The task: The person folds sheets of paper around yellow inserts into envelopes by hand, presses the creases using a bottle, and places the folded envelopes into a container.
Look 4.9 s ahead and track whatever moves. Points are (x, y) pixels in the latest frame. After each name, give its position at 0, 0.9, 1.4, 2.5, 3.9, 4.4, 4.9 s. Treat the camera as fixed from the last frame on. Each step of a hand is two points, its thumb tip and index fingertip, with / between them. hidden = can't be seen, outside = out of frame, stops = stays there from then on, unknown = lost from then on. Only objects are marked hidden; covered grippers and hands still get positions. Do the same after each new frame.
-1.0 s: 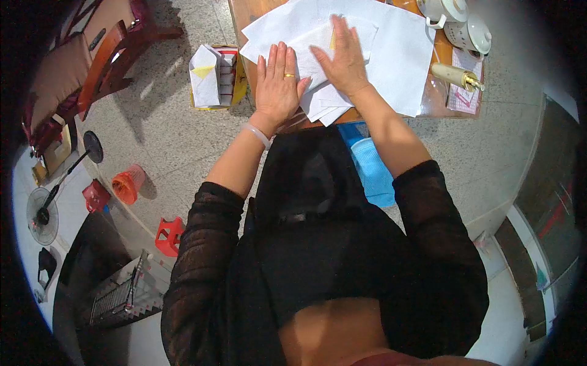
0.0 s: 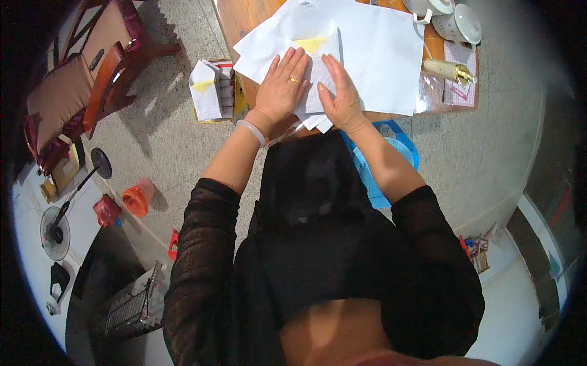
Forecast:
white folded envelope with yellow insert: (315, 69) (318, 64) (308, 74) (216, 93) (228, 102) stops
left hand: (307, 80)/(308, 55) (310, 73)/(291, 64) (268, 11)/outside (207, 139)/(220, 127) (206, 110)/(193, 105) (210, 109)/(198, 107) (200, 109)/(200, 106)
right hand: (318, 86)/(329, 57) (330, 78)/(357, 56) (338, 110)/(351, 47) (227, 121)/(238, 70) (225, 107)/(234, 97) stops

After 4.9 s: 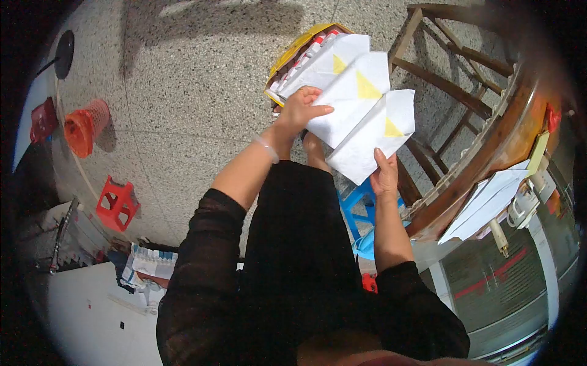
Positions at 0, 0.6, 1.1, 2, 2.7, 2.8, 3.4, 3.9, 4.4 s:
white folded envelope with yellow insert: (374, 136) (376, 134) (387, 123) (421, 245) (491, 273) (489, 280) (517, 255) (544, 163) (547, 163)
white folded envelope with yellow insert: (349, 99) (257, 47) (323, 88) (353, 171) (468, 190) (480, 209) (490, 225) (452, 251) (508, 189)
left hand: (330, 107)/(323, 95) (247, 71)/(234, 62) (308, 119)/(299, 103) (350, 259)/(347, 217) (425, 286)/(436, 244) (441, 293)/(456, 252) (471, 294)/(480, 258) (441, 294)/(441, 264) (504, 238)/(505, 207)
right hand: (376, 149)/(381, 136) (376, 148)/(384, 132) (389, 148)/(392, 120) (412, 268)/(430, 208) (470, 294)/(491, 238) (473, 296)/(495, 245) (510, 265)/(518, 234) (543, 175)/(541, 153) (536, 193)/(539, 183)

